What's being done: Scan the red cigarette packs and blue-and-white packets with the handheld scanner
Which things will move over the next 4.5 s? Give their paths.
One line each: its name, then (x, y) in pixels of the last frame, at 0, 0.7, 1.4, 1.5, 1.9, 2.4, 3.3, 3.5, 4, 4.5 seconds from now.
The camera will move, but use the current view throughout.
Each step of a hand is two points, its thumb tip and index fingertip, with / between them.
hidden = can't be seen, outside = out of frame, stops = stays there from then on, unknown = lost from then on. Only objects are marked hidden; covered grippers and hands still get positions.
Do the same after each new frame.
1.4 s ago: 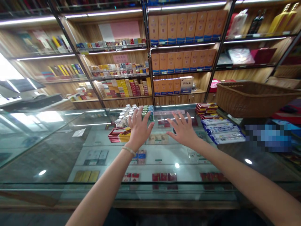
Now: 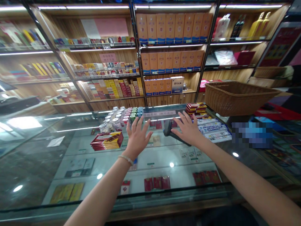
red and yellow flat packet: (196, 105) (196, 105) (196, 105) (196, 105) (196, 105) (196, 105) (195, 105) (195, 105) (187, 100) (165, 108)
left hand: (151, 131)/(149, 121) (150, 131)/(149, 122) (148, 131)/(150, 122) (149, 131)/(150, 122) (149, 132)/(150, 122) (156, 125)/(155, 116) (195, 112)/(188, 104) (195, 112)/(189, 104) (181, 108)/(179, 97) (159, 117)/(157, 104)
right hand: (172, 128)/(174, 118) (186, 114)/(187, 106) (200, 110)/(198, 104) (200, 110)/(198, 105) (202, 108)/(199, 107) (202, 109)/(199, 107) (202, 109)/(199, 107) (202, 108)/(199, 107) (192, 104)/(191, 102) (174, 111)/(172, 109)

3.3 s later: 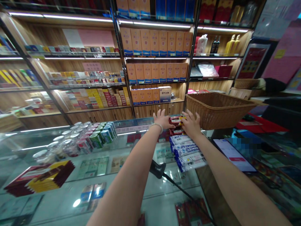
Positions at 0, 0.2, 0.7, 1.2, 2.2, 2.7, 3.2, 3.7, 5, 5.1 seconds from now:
dark gray handheld barcode scanner: (154, 168) (154, 168) (154, 168) (154, 168) (154, 168) (154, 168) (154, 168) (154, 168) (140, 158) (141, 154)
red and yellow flat packet: (176, 119) (177, 119) (164, 116) (134, 128) (111, 160) (118, 157) (121, 158) (122, 157) (113, 149) (112, 149)
left hand: (176, 128)/(170, 118) (176, 128)/(170, 118) (158, 125)/(156, 112) (127, 138)/(125, 122) (106, 175)/(103, 155) (106, 164)/(108, 161) (106, 163)/(106, 165) (107, 162)/(106, 166) (100, 154)/(102, 156) (98, 153)/(101, 155)
right hand: (184, 124)/(181, 122) (184, 124)/(181, 122) (170, 120)/(169, 117) (145, 131)/(143, 128) (129, 160)/(126, 159) (131, 155)/(133, 153) (133, 152)/(135, 152) (134, 150)/(138, 149) (145, 165)/(147, 159) (144, 161)/(147, 154)

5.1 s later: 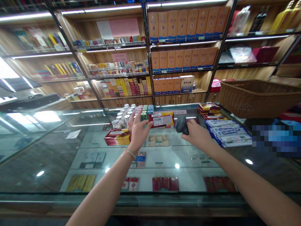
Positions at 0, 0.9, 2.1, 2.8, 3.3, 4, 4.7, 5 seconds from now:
dark gray handheld barcode scanner: (183, 126) (173, 135) (184, 124) (181, 128) (189, 137) stops
red and yellow flat packet: (161, 120) (158, 116) (158, 118) (158, 119) (159, 119) (168, 127) (173, 137) (174, 126)
left hand: (151, 122)/(151, 124) (148, 120)/(148, 122) (147, 120)/(148, 122) (147, 120)/(148, 122) (149, 121)/(149, 123) (157, 126)/(156, 128) (158, 134)/(160, 133) (157, 132)/(157, 115)
right hand: (184, 133)/(185, 128) (174, 149)/(171, 139) (186, 131)/(188, 125) (183, 135)/(183, 127) (177, 138)/(181, 128) (181, 122)/(175, 124) (179, 149)/(174, 132) (177, 133)/(181, 119)

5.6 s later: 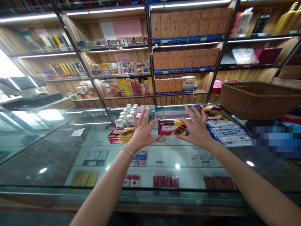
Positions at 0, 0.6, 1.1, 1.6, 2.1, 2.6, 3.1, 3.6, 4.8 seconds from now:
red and yellow flat packet: (172, 127) (136, 132) (121, 134) (123, 134) (121, 130) stops
left hand: (161, 136)/(160, 121) (124, 139)/(125, 124) (111, 142)/(113, 129) (115, 141)/(115, 129) (116, 140)/(113, 132) (115, 138)/(113, 135) (115, 140)/(112, 136) (116, 135)/(99, 116) (168, 124)/(161, 109)
right hand: (176, 135)/(179, 121) (140, 140)/(146, 125) (123, 140)/(131, 129) (123, 139)/(131, 129) (126, 141)/(136, 132) (128, 139)/(135, 134) (128, 139)/(136, 133) (130, 137)/(132, 120) (179, 124)/(181, 111)

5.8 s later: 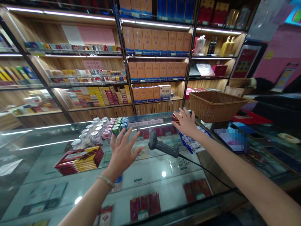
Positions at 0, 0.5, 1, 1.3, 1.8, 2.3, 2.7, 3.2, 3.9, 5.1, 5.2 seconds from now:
red and yellow flat packet: (178, 115) (178, 115) (178, 115) (178, 115) (178, 115) (181, 115) (180, 115) (169, 110) (143, 132) (145, 140) (145, 140)
left hand: (140, 146)/(139, 133) (160, 120)/(157, 109) (176, 118)/(169, 109) (179, 120)/(172, 113) (180, 120)/(173, 115) (179, 122)/(172, 116) (175, 120)/(171, 118) (160, 114)/(159, 111) (129, 136)/(128, 137) (131, 140)/(132, 143) (131, 140)/(132, 144)
right hand: (172, 121)/(174, 113) (186, 113)/(188, 106) (187, 117)/(188, 109) (188, 118)/(189, 111) (186, 118)/(189, 112) (188, 117)/(189, 116) (187, 116)/(187, 116) (178, 111)/(178, 111) (155, 129)/(156, 128) (151, 148)/(153, 129) (152, 147)/(153, 130)

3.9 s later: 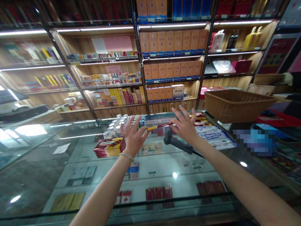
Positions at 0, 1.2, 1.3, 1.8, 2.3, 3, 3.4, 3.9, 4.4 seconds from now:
dark gray handheld barcode scanner: (177, 142) (177, 142) (177, 142) (177, 142) (177, 142) (177, 142) (172, 138) (173, 130) (162, 144)
red and yellow flat packet: (159, 126) (161, 133) (162, 134) (163, 134) (161, 135) (155, 132) (152, 130) (148, 128) (145, 127)
left hand: (147, 129)/(147, 130) (148, 133)/(149, 136) (149, 133)/(150, 136) (156, 144)/(152, 123) (154, 142)/(152, 130) unknown
right hand: (170, 124)/(171, 123) (166, 142)/(168, 124) (167, 141)/(169, 126) (168, 140)/(169, 127) (167, 142)/(167, 123) (168, 147)/(174, 131) (174, 146)/(175, 140) (171, 139)/(171, 134) (162, 158)/(162, 152)

